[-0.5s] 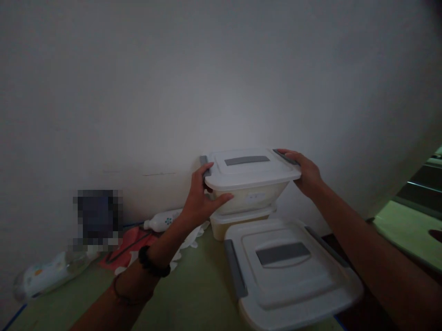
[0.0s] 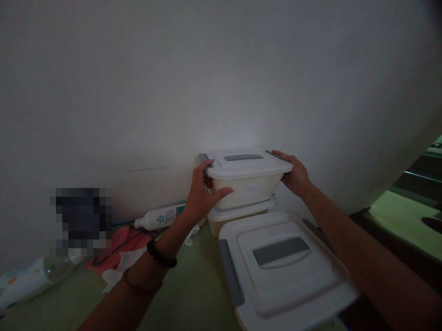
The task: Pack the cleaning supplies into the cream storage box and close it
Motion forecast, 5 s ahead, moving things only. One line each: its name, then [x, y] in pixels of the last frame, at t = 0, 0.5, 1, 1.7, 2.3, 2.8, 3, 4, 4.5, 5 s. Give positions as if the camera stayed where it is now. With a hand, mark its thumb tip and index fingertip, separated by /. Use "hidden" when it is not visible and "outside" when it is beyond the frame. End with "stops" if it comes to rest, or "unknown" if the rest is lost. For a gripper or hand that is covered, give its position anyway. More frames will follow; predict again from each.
cream storage box with white lid and gray latches: [283, 267] [283, 267] [283, 278] [153, 328] [137, 295] [124, 302] stops
left hand: [230, 190]/[212, 162] [214, 200]/[203, 176] [227, 248]/[229, 229] [116, 287]/[136, 252] [111, 255]/[123, 235] [107, 287]/[123, 266] [105, 306]/[127, 270] [107, 300]/[124, 271] stops
right hand: [280, 157]/[271, 153] [289, 181]/[279, 188] [297, 216]/[293, 221] [195, 254]/[194, 256] [163, 236]/[164, 242] [168, 257]/[161, 246] [172, 261]/[159, 247] [191, 253]/[200, 261] [190, 249]/[199, 259] [192, 249]/[200, 262]

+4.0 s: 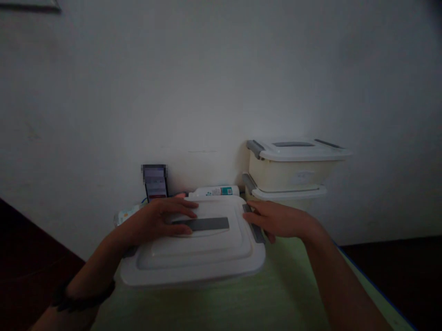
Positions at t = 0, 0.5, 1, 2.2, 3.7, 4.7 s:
cream storage box with white lid and gray latches: [195, 239] [196, 238] [196, 239] [197, 239] [214, 240] [213, 240]
left hand: [189, 231]/[194, 218] [190, 231]/[195, 217] [190, 231]/[195, 217] [190, 232]/[195, 218] [170, 227]/[176, 208] [161, 229]/[167, 218]
right hand: [245, 215]/[251, 224] [245, 212]/[250, 223] [245, 213]/[250, 225] [251, 215]/[251, 228] [223, 215]/[222, 210] [223, 212]/[220, 205]

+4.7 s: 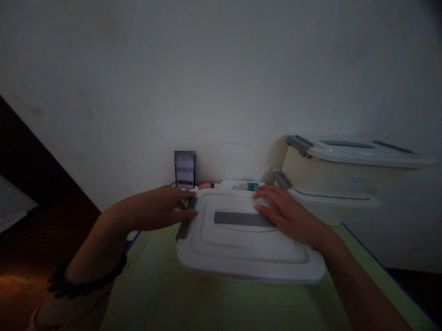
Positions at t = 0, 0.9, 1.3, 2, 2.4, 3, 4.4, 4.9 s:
left hand: [199, 214]/[200, 204] [200, 212]/[207, 210] [198, 212]/[206, 207] [200, 208]/[205, 198] [198, 207]/[204, 200] [199, 207]/[204, 199] [204, 198]/[205, 204] [204, 200]/[202, 205]

